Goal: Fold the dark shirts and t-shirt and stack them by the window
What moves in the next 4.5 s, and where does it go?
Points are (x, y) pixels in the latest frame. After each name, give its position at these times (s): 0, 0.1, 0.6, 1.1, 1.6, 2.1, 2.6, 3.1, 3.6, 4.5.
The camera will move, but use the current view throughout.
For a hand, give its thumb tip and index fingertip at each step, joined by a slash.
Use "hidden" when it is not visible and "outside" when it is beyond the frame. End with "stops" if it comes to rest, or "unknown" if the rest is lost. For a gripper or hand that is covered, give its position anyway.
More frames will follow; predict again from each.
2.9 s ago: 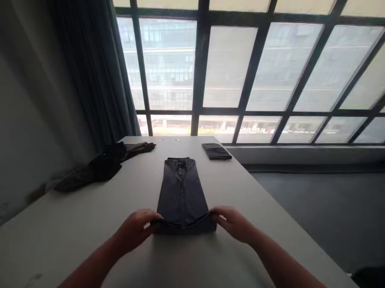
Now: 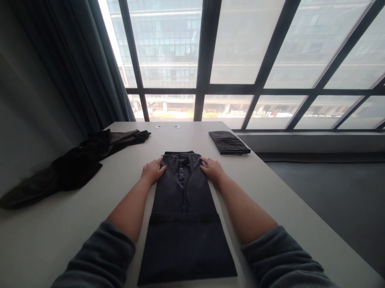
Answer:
left hand: (164, 166)/(163, 158) (165, 163)/(163, 155) (168, 157)/(165, 156) (169, 152)/(166, 150) (165, 160)/(162, 156) (155, 188)/(165, 186) (161, 192)/(172, 182) (189, 194)/(194, 184) (196, 182)/(201, 178) (204, 206)/(212, 192)
right hand: (200, 167)/(200, 158) (199, 164)/(198, 156) (195, 156)/(195, 149) (195, 152)/(194, 149) (200, 158)/(198, 149) (210, 187)/(195, 181) (210, 188)/(198, 179) (212, 184)/(202, 181) (209, 183)/(207, 183) (211, 179)/(200, 170)

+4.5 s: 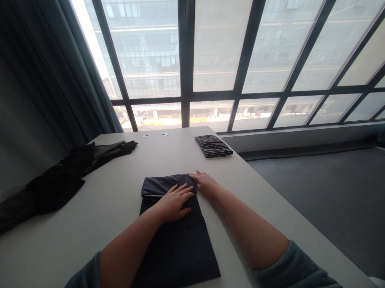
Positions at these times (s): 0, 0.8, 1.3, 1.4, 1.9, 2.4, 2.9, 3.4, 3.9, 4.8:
navy buttoned shirt: (177, 229) (172, 228) (174, 229) (174, 229) (174, 231) (170, 232) (168, 234) (167, 223) (168, 205) (170, 199)
left hand: (190, 212)/(198, 196) (157, 193)/(153, 183) (157, 187)/(157, 180) (159, 190)/(158, 180) (155, 188)/(156, 178) (136, 255)/(142, 234) outside/(137, 282) (125, 257)/(135, 254) (137, 194)/(138, 195) (168, 192)/(168, 182)
right hand: (197, 184)/(187, 175) (172, 192)/(171, 180) (171, 191)/(170, 178) (172, 190)/(172, 178) (175, 186)/(174, 176) (206, 231)/(192, 234) (221, 267)/(190, 249) (209, 237)/(204, 236) (190, 182)/(189, 178) (170, 194)/(169, 183)

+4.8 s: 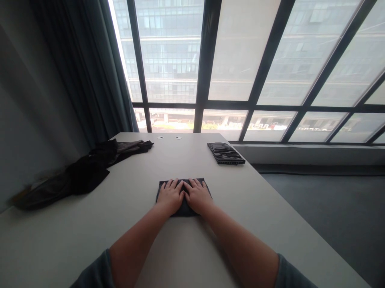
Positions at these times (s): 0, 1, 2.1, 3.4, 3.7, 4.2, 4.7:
navy buttoned shirt: (184, 198) (185, 199) (183, 196) (188, 215) (185, 224) stops
left hand: (183, 191)/(183, 182) (149, 200)/(154, 190) (160, 212)/(169, 196) (159, 191)/(162, 198) (156, 199)/(154, 206) (170, 222)/(168, 204) (161, 225)/(161, 202)
right hand: (185, 193)/(183, 183) (218, 196)/(209, 186) (207, 211)/(201, 194) (214, 191)/(207, 190) (211, 203)/(210, 202) (197, 217)/(200, 199) (204, 222)/(202, 200)

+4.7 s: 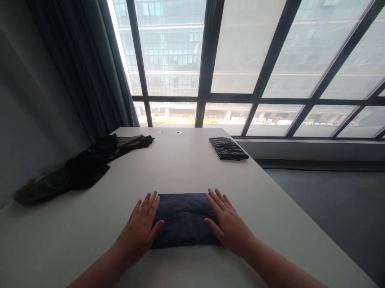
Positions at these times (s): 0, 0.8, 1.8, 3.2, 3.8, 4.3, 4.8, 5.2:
navy buttoned shirt: (185, 220) (186, 220) (185, 220) (182, 226) (189, 209) (201, 166) (220, 130) (228, 147)
left hand: (161, 220)/(162, 198) (157, 256)/(163, 252) (152, 227)/(157, 211) (147, 228)/(151, 224) (148, 226)/(148, 231) (149, 225)/(148, 233) stops
right hand: (205, 218)/(203, 195) (222, 245)/(207, 235) (216, 230)/(210, 211) (208, 226)/(198, 199) (212, 191)/(199, 187) (215, 153)/(201, 148) (227, 132)/(231, 126) (228, 153)/(234, 148)

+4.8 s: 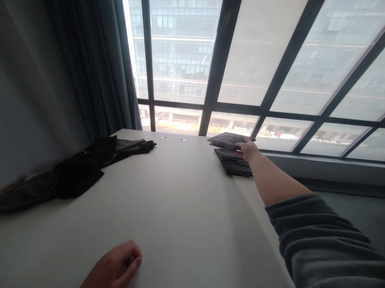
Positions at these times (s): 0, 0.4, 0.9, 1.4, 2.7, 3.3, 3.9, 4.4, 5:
navy buttoned shirt: (229, 142) (236, 161) stops
black t-shirt: (80, 172) (80, 172) (80, 172) (80, 172) (80, 172) (80, 172) (90, 163) (107, 174) (97, 179)
left hand: (141, 257)/(137, 268) (142, 257)/(136, 269) (138, 261)/(136, 268) (139, 262)/(150, 246) (164, 247)/(171, 226) (80, 196)/(74, 191) (86, 185)/(90, 181) (131, 208)/(135, 203) (86, 189)/(80, 178)
right hand: (236, 145)/(240, 139) (236, 168)/(243, 163) (223, 197)/(218, 191) (213, 238)/(206, 220) (211, 243)/(204, 225) (212, 247)/(205, 228) (213, 248)/(205, 229) (213, 249)/(205, 229) (119, 228)/(120, 197)

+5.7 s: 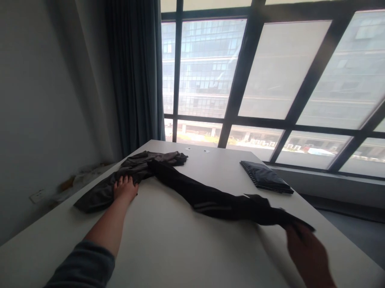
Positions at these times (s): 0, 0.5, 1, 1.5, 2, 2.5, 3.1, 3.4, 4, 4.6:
black t-shirt: (193, 194) (252, 230) (250, 232) (253, 230) (243, 227) (245, 235) (247, 246) (248, 247) (253, 252) (255, 260)
left hand: (136, 183)/(131, 177) (151, 177)/(147, 172) (153, 171)/(145, 171) (171, 195)/(172, 187) (229, 256)/(235, 231) (224, 258)/(230, 254) (231, 262)/(244, 265) (224, 254)/(230, 235) (233, 252)/(227, 249) (244, 281)/(234, 257)

